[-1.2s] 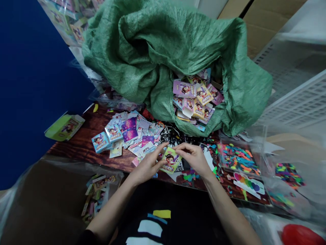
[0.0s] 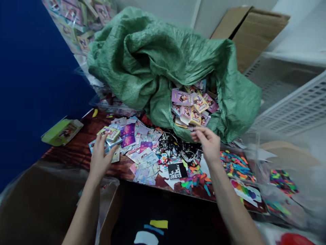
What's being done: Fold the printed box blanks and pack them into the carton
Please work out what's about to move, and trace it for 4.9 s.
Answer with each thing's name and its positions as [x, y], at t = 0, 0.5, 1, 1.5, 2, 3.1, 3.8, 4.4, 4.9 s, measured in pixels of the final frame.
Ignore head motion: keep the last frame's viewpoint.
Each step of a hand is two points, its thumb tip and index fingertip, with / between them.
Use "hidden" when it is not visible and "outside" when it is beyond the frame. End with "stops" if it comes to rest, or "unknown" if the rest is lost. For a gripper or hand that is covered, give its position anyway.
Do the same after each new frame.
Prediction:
purple printed box: [181, 97] [177, 99] [153, 150] [140, 156] [158, 172] [127, 168] [149, 164] [153, 164] [160, 164]
black sticker with white back: [177, 171] [177, 171] [175, 170] [174, 169] [165, 164] [139, 159] [160, 157] [166, 162] [170, 161]
left hand: [116, 144]/[109, 134] [137, 152]/[136, 142] [156, 164]/[154, 144] [145, 161]/[144, 150] [158, 190]/[160, 167] [130, 174]/[133, 162] [156, 172]/[156, 158] [156, 173]/[155, 157] [161, 172]/[162, 155]
right hand: [193, 132]/[190, 131] [179, 106]/[179, 94] [153, 160]/[155, 139] [181, 174]/[173, 168] [166, 164]/[170, 169] [159, 156]/[159, 155] [160, 156]/[161, 155] [169, 159]/[167, 161] [171, 154]/[169, 157]

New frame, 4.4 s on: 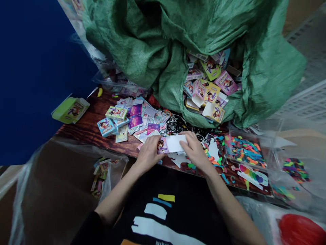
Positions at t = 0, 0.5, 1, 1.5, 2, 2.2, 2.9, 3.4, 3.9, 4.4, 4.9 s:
purple printed box: [162, 145] [170, 145] [170, 144] [170, 144] [170, 143] [171, 142] [171, 141] [174, 144] [170, 144] [174, 148] [172, 146]
small neon toy: hidden hidden hidden hidden hidden hidden hidden [194, 165] [205, 156] [200, 150] hidden
left hand: [165, 153]/[164, 138] [169, 152]/[171, 137] [166, 151]/[171, 134] [165, 149]/[168, 134] [167, 149]/[170, 134] [170, 150]/[170, 134] [175, 150]/[170, 134] [177, 155]/[173, 137] [173, 154]/[169, 137] [174, 157]/[173, 141] [170, 153]/[171, 139]
right hand: [179, 141]/[177, 142] [181, 136]/[179, 139] [182, 135]/[181, 140] [185, 137]/[183, 144] [185, 137]/[187, 142] [179, 140]/[180, 144] [212, 156]/[212, 160] [197, 167]/[193, 165] [204, 157]/[207, 160] [199, 151]/[200, 151] [192, 145]/[186, 145]

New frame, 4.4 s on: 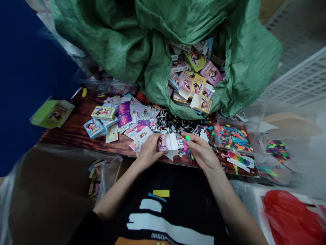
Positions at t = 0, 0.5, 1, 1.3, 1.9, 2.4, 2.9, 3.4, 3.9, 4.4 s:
purple printed box: [164, 142] [161, 140] [157, 135] [156, 135] [157, 138] [164, 141] [161, 142] [160, 144] [158, 143] [161, 143]
white and black cord: hidden [192, 129] [196, 128] [207, 132] [198, 135] [185, 133] [189, 137] [175, 144] [172, 142] [168, 146]
left hand: [165, 150]/[163, 136] [161, 147]/[160, 133] [159, 144]/[153, 129] [159, 143]/[153, 128] [160, 147]/[155, 131] [169, 153]/[164, 136] [163, 151]/[160, 136] [163, 154]/[160, 138] [162, 153]/[159, 137] [163, 151]/[162, 137]
right hand: [185, 141]/[187, 142] [179, 137]/[174, 137] [196, 129]/[196, 130] [209, 126]/[211, 130] [196, 136]/[196, 139] [182, 135]/[187, 139] [185, 141]/[192, 145] [176, 150]/[182, 153] [173, 145]/[179, 149] [169, 144]/[170, 147]

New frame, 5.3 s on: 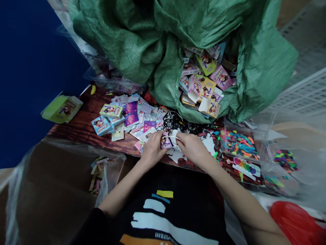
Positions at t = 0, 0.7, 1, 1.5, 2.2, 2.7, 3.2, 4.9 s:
purple printed box: [167, 140] [166, 139] [167, 138] [167, 136] [169, 136] [177, 142] [174, 147] [149, 132]
left hand: [167, 147]/[165, 133] [165, 145]/[164, 132] [164, 144]/[165, 131] [165, 142]/[165, 128] [172, 143]/[165, 129] [174, 147]/[173, 129] [170, 148]/[170, 135] [147, 132]/[142, 121]
right hand: [178, 140]/[177, 142] [173, 136]/[168, 138] [170, 136]/[167, 134] [179, 138]/[177, 143] [178, 131]/[175, 134] [184, 136]/[180, 133] [181, 137]/[179, 134] unknown

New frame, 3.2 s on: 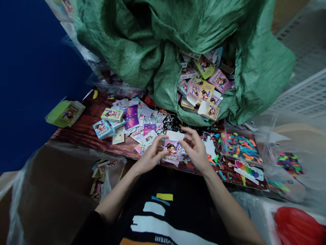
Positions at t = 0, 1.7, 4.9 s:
purple printed box: [172, 150] [148, 135] [119, 127]
left hand: [168, 151]/[168, 138] [146, 135]/[141, 124] [111, 130]/[104, 123]

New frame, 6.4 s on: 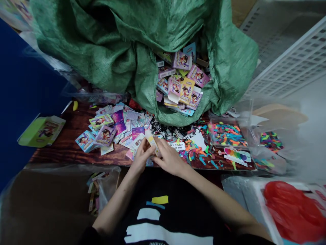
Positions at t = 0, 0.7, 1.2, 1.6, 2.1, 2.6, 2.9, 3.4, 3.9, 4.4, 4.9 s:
yellow printed box: [152, 143] [121, 153] [122, 157] [118, 155] [127, 155] [144, 150] [145, 150] [147, 146] [151, 143] [160, 141] [162, 145]
white "Don't touch my laptop" sticker: [177, 146] [173, 143] [136, 147] [128, 147] [136, 149] [150, 145] [153, 145] [162, 138] [158, 138] hidden hidden
small pale blue card: hidden hidden hidden [142, 156] [152, 144] [152, 140] [155, 140] hidden hidden hidden hidden
left hand: [155, 145]/[154, 137] [119, 154]/[126, 146] [125, 160]/[127, 149] [117, 154]/[122, 147] [126, 156]/[132, 150] [144, 148]/[147, 141] [145, 151]/[149, 142] [151, 152]/[147, 137] [156, 150]/[152, 134] [164, 147]/[160, 131] [167, 151]/[162, 136]
right hand: [152, 155]/[150, 141] [182, 141]/[183, 145] [145, 150]/[143, 150] [145, 159]/[144, 154] [152, 143]/[155, 144] [150, 144]/[149, 143] [155, 145]/[155, 145] [167, 137]/[170, 139] [162, 135]/[161, 138] [180, 132]/[177, 135] [187, 154]/[185, 154]

